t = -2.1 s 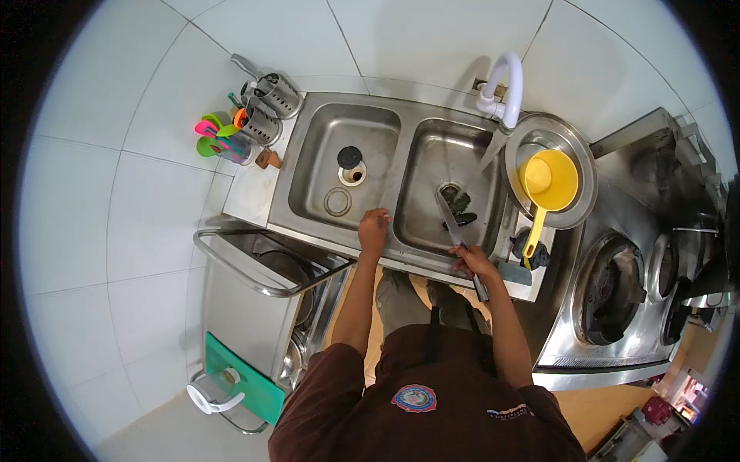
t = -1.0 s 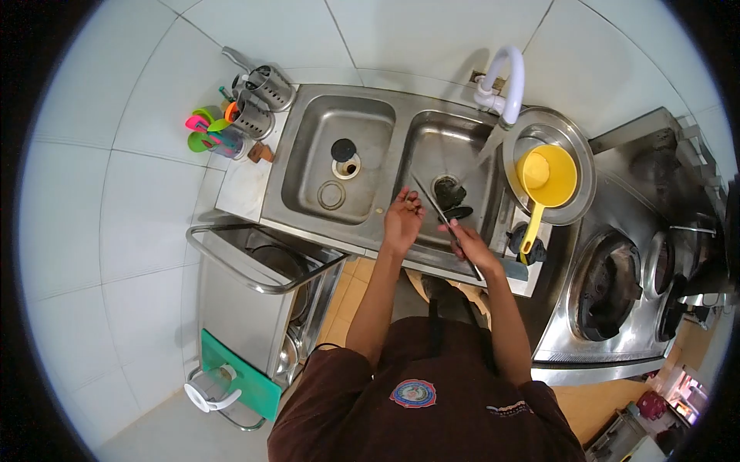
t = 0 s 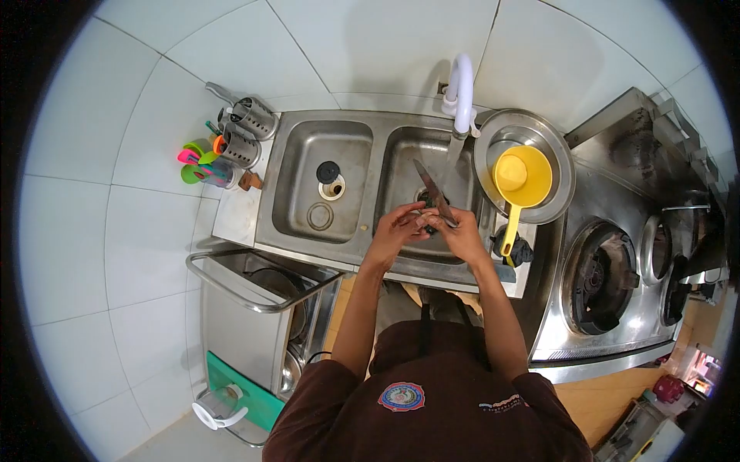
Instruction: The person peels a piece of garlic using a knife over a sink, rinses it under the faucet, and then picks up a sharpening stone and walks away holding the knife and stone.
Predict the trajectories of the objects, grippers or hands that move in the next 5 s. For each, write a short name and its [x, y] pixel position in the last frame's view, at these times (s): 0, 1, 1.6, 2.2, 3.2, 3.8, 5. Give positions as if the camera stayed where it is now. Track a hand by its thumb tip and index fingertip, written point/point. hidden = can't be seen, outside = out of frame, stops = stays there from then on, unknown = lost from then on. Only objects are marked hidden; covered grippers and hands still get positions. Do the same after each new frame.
long steel kitchen knife: [442, 207] [425, 208] [423, 212] [420, 201] [416, 190] [434, 193] [424, 199]
small yellowish garlic piece: [422, 216] [414, 211] [412, 213] [415, 207] [417, 198] stops
left hand: [421, 219]/[424, 208] [414, 211]/[416, 202] [412, 217]/[411, 210] [415, 215]/[414, 203] [418, 205]/[416, 194] [413, 199]/[414, 189] [408, 197]/[411, 188]
right hand: [430, 219]/[428, 214] [437, 216]/[422, 206] [436, 219]/[419, 217] [433, 216]/[422, 202] [435, 212]/[424, 195] [447, 198]/[423, 199] [430, 210]/[424, 188]

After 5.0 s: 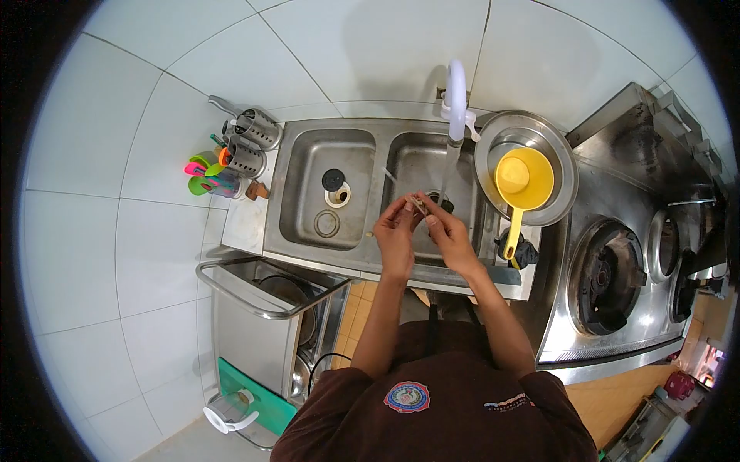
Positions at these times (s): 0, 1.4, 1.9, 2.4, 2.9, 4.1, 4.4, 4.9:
long steel kitchen knife: [423, 207] [424, 200] [423, 210] [424, 199] [435, 194] [421, 195] [416, 197] [416, 203]
right hand: [429, 217]/[423, 195] [434, 212]/[424, 197] [431, 219]/[421, 201] [436, 210]/[426, 195] [448, 204]/[434, 187] [431, 210]/[416, 203] stops

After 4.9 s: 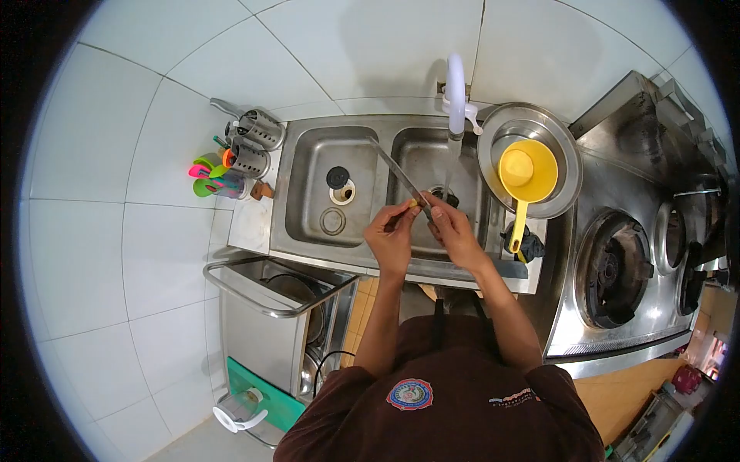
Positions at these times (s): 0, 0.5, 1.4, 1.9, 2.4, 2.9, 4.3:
long steel kitchen knife: [419, 198] [425, 193] [424, 195] [427, 196] [428, 198] [434, 199] [447, 188]
small yellowish garlic piece: [413, 203] [417, 204] [415, 204] [418, 204] [421, 199] [428, 196] [417, 191]
left hand: [414, 210]/[410, 202] [416, 213]/[412, 203] [414, 209]/[410, 203] [418, 208]/[415, 200] [422, 203]/[419, 195] [427, 199]/[423, 193] [415, 193]/[416, 183]
right hand: [436, 207]/[419, 196] [437, 204]/[424, 199] [436, 205]/[428, 215] [440, 205]/[428, 201] [441, 205]/[429, 198] [444, 208]/[432, 192] [452, 198]/[442, 186]

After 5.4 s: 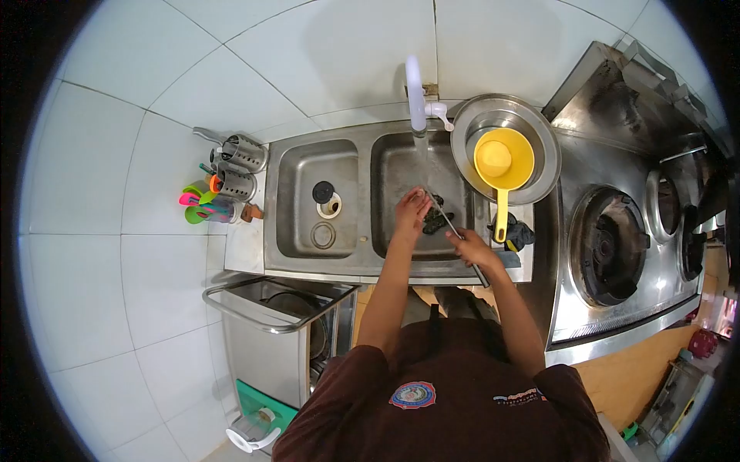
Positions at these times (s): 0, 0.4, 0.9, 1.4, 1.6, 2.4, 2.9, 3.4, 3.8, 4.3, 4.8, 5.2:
long steel kitchen knife: [454, 231] [425, 222] [414, 214] [417, 213] [413, 212] [407, 216] [406, 223] [413, 213] [419, 203] [414, 203] [406, 214] [414, 207]
small yellowish garlic piece: [420, 196] [397, 215] [406, 215] [408, 210] [409, 215] [408, 206] [406, 212] [408, 217] [397, 208] [395, 209] [402, 218] [404, 210]
left hand: [422, 194]/[419, 188] [400, 220]/[394, 209] [410, 224]/[406, 211] [411, 218]/[409, 207] [410, 218]/[409, 206] [407, 220]/[405, 203] [404, 223]/[404, 208] [406, 220]/[406, 209] [397, 214]/[395, 200] [394, 215]/[393, 202] [400, 220]/[402, 209] [398, 218]/[400, 206]
right hand: [447, 233]/[450, 234] [433, 226]/[424, 227] [420, 219]/[410, 207] [423, 219]/[414, 205] [423, 221]/[415, 204] [420, 227]/[414, 200] [419, 234]/[411, 205] [418, 221]/[413, 197] [426, 214]/[422, 197] [421, 215]/[418, 190] [415, 226]/[407, 201] [421, 219]/[412, 194]

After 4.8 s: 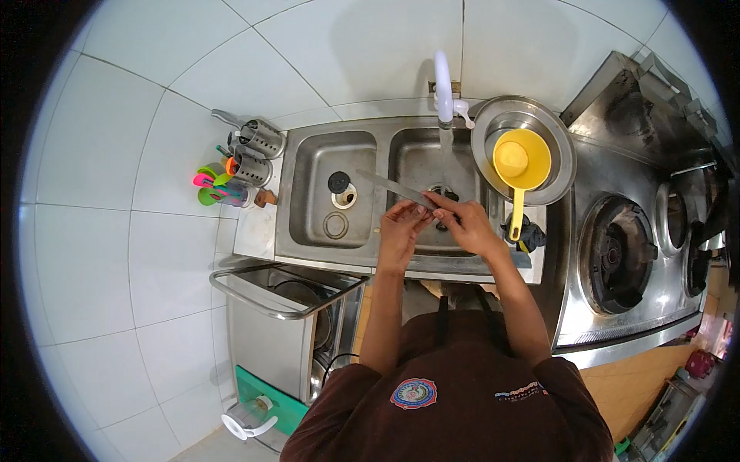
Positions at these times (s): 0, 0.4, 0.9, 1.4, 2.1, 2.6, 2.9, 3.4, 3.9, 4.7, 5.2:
long steel kitchen knife: [427, 203] [435, 197] [426, 208] [432, 206] [433, 203] [424, 202] [427, 203] [429, 200] [439, 189] stops
right hand: [435, 215]/[428, 191] [441, 209]/[433, 184] [440, 217]/[429, 198] [443, 217]/[430, 199] [444, 216]/[430, 197] [438, 213]/[424, 195] [441, 210]/[423, 196] [443, 202]/[425, 206] [447, 198]/[431, 185] stops

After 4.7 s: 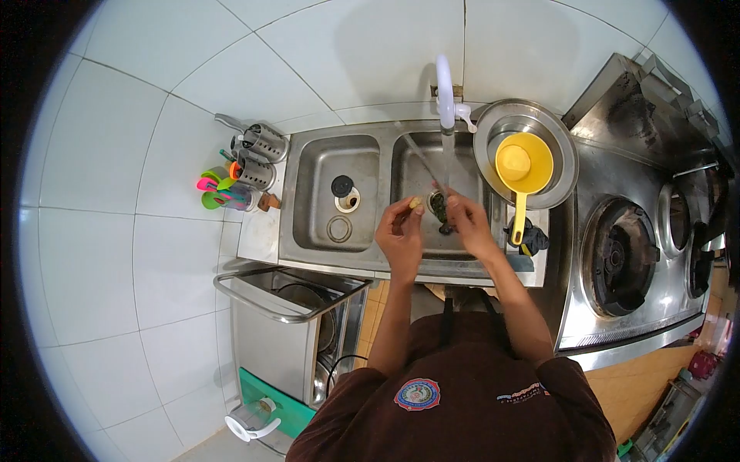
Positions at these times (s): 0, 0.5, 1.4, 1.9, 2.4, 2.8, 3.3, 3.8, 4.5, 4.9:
long steel kitchen knife: [441, 189] [440, 189] [438, 200] [445, 197] [445, 198] [435, 199] [451, 200] [451, 192] [458, 206] [476, 229]
small yellowish garlic piece: [415, 203] [423, 202] [423, 200] [425, 197] [424, 198] [424, 201] [443, 210] hidden hidden [438, 194]
left hand: [421, 208]/[413, 198] [425, 208]/[420, 197] [423, 199]/[426, 193] [424, 199]/[426, 192] [425, 204]/[422, 197] [422, 202]/[423, 197] [416, 219]/[418, 218] [444, 219]/[449, 212] [446, 216]/[448, 210] [445, 195]/[450, 196]
right hand: [449, 198]/[437, 184] [451, 201]/[435, 188] [445, 210]/[431, 191] [450, 204]/[438, 186] [450, 209]/[435, 191] [445, 208]/[431, 188] [458, 210]/[450, 199] [440, 195]/[440, 177] [455, 216]/[460, 204] [471, 233]/[478, 227]

